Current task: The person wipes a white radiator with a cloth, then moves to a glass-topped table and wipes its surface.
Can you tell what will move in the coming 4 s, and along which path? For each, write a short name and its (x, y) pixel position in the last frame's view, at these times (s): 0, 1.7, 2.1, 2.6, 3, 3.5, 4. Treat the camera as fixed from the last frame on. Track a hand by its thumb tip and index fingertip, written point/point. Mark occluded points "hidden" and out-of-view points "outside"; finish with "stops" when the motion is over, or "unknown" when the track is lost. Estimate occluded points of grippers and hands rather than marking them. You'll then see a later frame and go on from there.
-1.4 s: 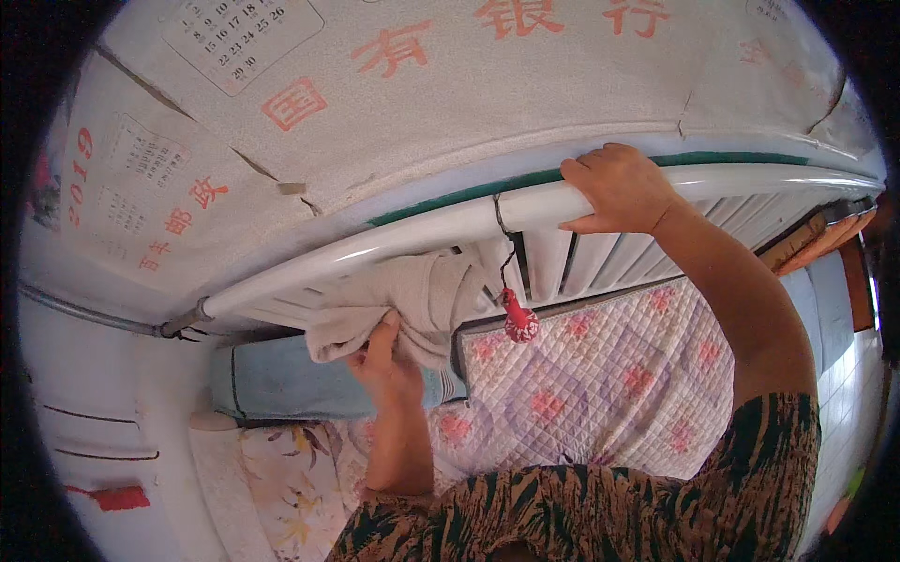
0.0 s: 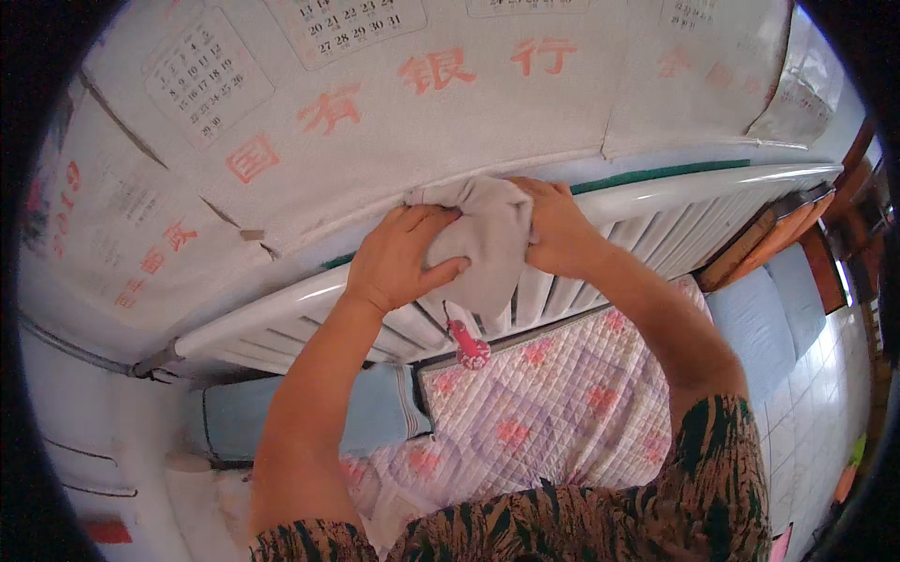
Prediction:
light grey cleaning cloth: (481, 239) (500, 220) (604, 291) (536, 324) (502, 309) (488, 310) (430, 333)
left hand: (460, 266)/(453, 216) (331, 253)/(327, 253) (334, 251)/(329, 249) (337, 257)/(333, 255) (345, 250)/(341, 255) (354, 253)/(348, 256) (358, 253)/(352, 257)
right hand: (511, 231)/(505, 201) (523, 256)/(500, 229) (613, 285)/(623, 279) (542, 318)/(543, 311) (509, 304)/(515, 290) (480, 316)/(492, 298) (469, 317)/(454, 315)

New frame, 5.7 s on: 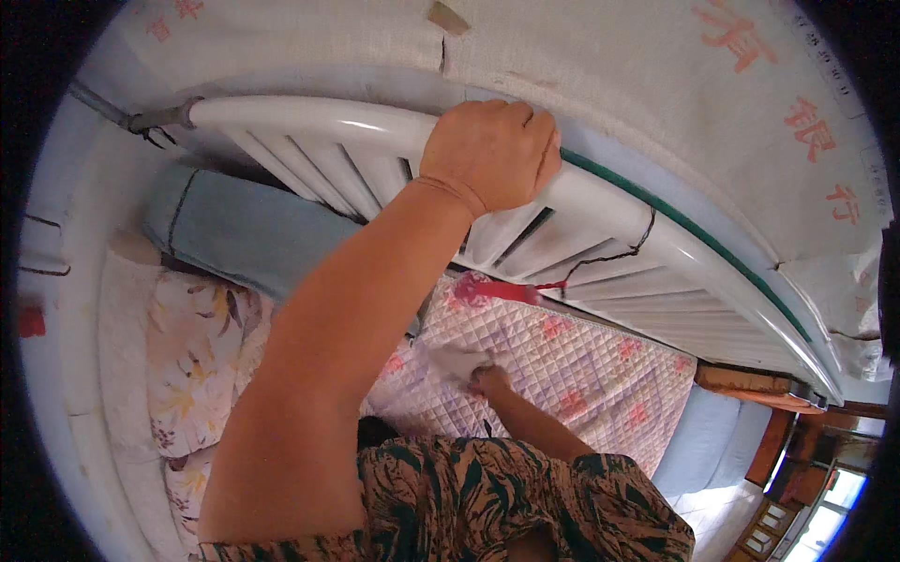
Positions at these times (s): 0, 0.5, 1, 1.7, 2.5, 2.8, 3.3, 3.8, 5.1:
light grey cleaning cloth: (457, 364) (416, 320) (485, 278) (501, 247) (466, 250) (478, 241) (603, 330) (754, 308) (667, 217)
left hand: (543, 141)/(529, 138) (530, 144)/(518, 140) (527, 154)/(513, 152) (529, 147)/(513, 145) (540, 156)/(527, 150) (536, 150)/(522, 148) (538, 130)/(519, 130) (511, 158)/(495, 127) (385, 392)/(370, 368)
right hand: (466, 376)/(470, 372) (423, 326)/(422, 328) (488, 282)/(487, 279) (501, 251)/(499, 245) (436, 258)/(446, 247) (460, 247)/(459, 231) (623, 349)/(626, 331) (744, 323)/(760, 309) (639, 246)/(664, 202)

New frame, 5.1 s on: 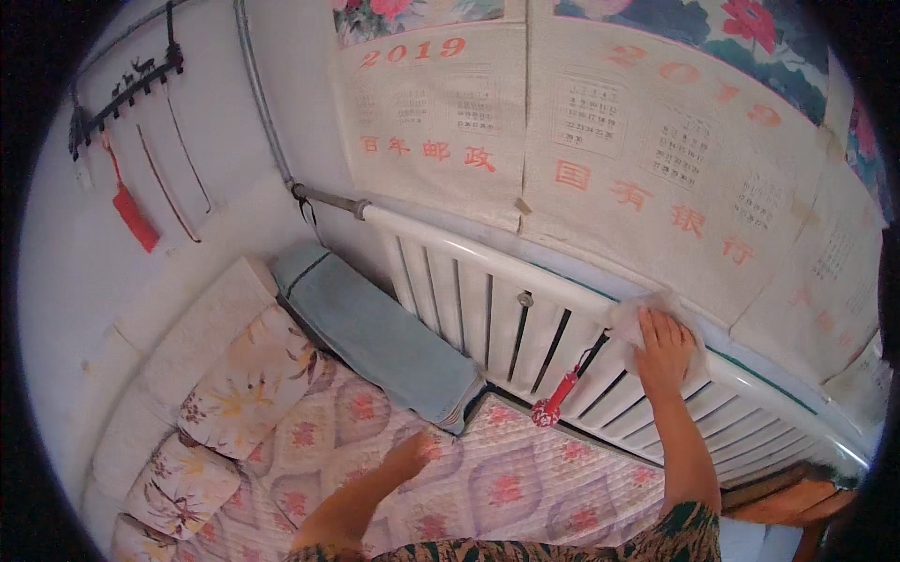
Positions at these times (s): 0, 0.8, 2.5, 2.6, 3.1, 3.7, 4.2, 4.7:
light grey cleaning cloth: (650, 323) (640, 332) outside outside outside outside outside outside
left hand: (425, 461)/(419, 441) (355, 549)/(356, 542) (267, 523)/(268, 517) (268, 522)/(268, 515) (291, 492)/(290, 476) (338, 546)/(330, 524) outside outside
right hand: (635, 350)/(643, 310) (635, 337)/(654, 308) (537, 554)/(551, 545) outside/(550, 555) outside outside outside outside

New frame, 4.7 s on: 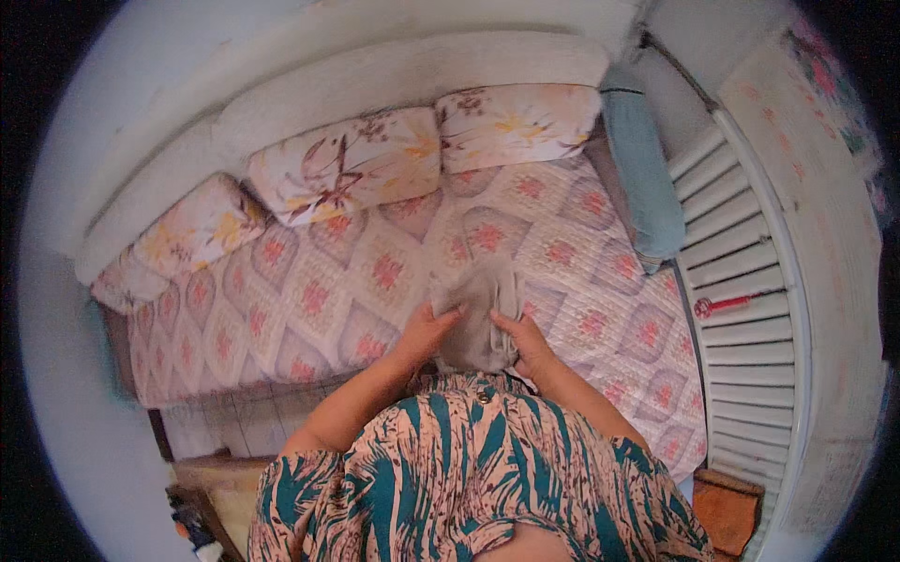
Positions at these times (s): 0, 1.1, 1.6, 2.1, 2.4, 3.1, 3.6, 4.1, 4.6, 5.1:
light grey cleaning cloth: (475, 316) (444, 383) (442, 378) (400, 428) (416, 455) (417, 443) (434, 467) (432, 460) (421, 416) (428, 481)
white floral cushion: (346, 164) (346, 164) (346, 164) (346, 164) (374, 196) (351, 230) (373, 214) (356, 230) (342, 276) (342, 276)
left hand: (462, 309)/(467, 300) (427, 395)/(434, 381) (429, 396)/(436, 383) (395, 440)/(398, 430) (409, 461)/(409, 455) (409, 457)/(414, 451) (431, 477)/(432, 473) (426, 470)/(431, 465) (415, 436)/(416, 425) (433, 494)/(428, 486)
right hand: (496, 311)/(487, 302) (456, 357)/(447, 357) (447, 359)/(445, 356) (434, 244)/(430, 227) (422, 186)/(408, 153) (409, 201)/(396, 169) (415, 178)/(399, 154) (401, 175)/(383, 164) (417, 403)/(415, 384) (424, 474)/(424, 469)

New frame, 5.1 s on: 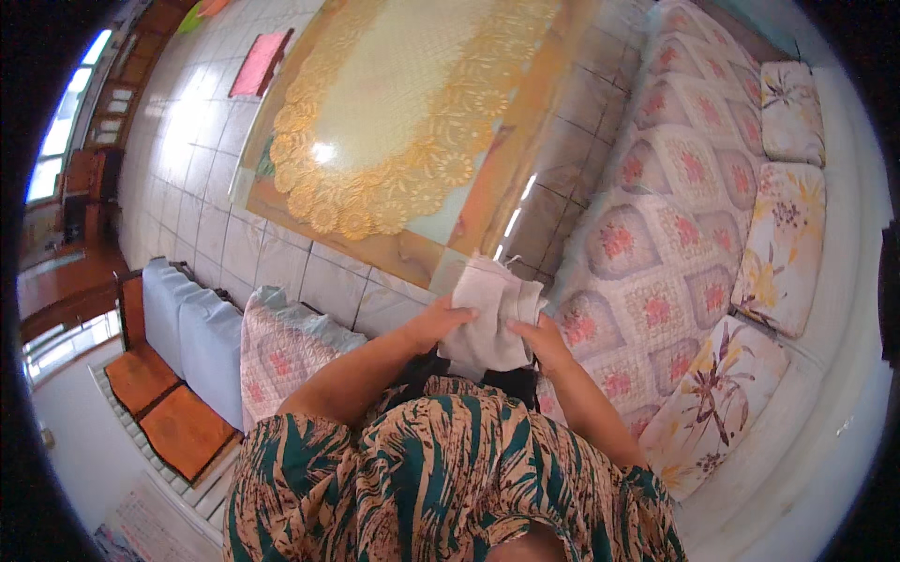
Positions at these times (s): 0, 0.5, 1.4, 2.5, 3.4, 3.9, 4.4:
light grey cleaning cloth: (492, 312) (476, 238) (358, 203) (320, 77) (396, 78) (290, 182) (309, 166)
left hand: (473, 312)/(479, 295) (346, 380)/(344, 373) (276, 322)/(273, 313) (239, 175)/(222, 173) stops
right hand: (511, 323)/(509, 311) (476, 272)/(480, 252) (346, 239)/(354, 225) (337, 96)/(323, 74) (390, 107)/(398, 76) (303, 201)/(289, 172) (297, 195)/(309, 160)

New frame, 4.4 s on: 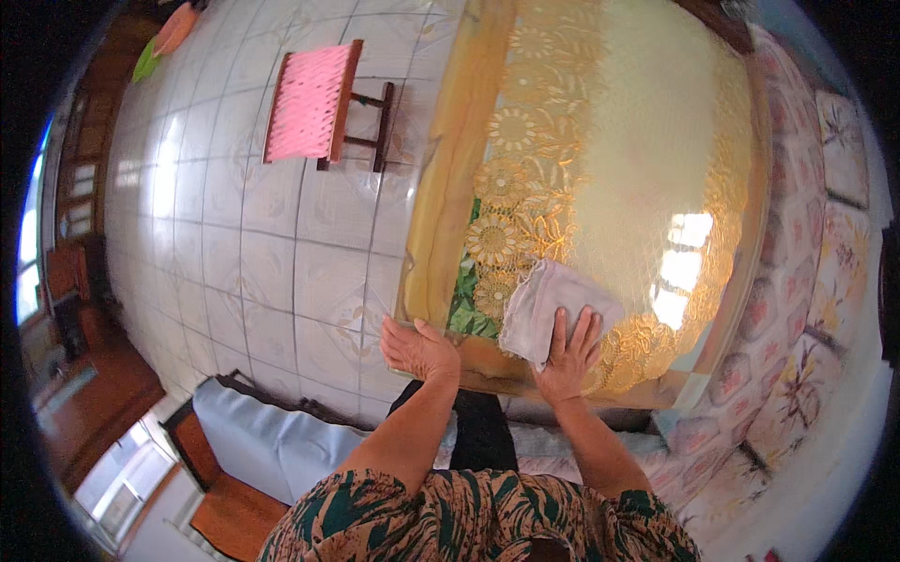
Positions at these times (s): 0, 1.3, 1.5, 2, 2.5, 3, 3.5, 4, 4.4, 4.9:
light grey cleaning cloth: (554, 312) (606, 234) (600, 239) (591, 245) (588, 241) (556, 239) (507, 230) (509, 229) (530, 230) (497, 149)
left hand: (419, 320)/(383, 316) (555, 93)/(575, 68) (550, 95)/(571, 69) (539, 97)/(563, 70) (537, 93)/(562, 67) (553, 89)/(575, 65) (528, 56)/(564, 47) (519, 46)/(557, 41) (543, 62)/(575, 54) (499, 63)/(532, 58)
right hand: (539, 346)/(561, 310) (566, 239)/(619, 233) (562, 242)/(612, 237) (576, 259)/(602, 241) (580, 258)/(602, 240) (522, 223)/(565, 248) (478, 208)/(518, 239) (480, 219)/(523, 236) (486, 228)/(524, 227) (507, 152)/(509, 166)

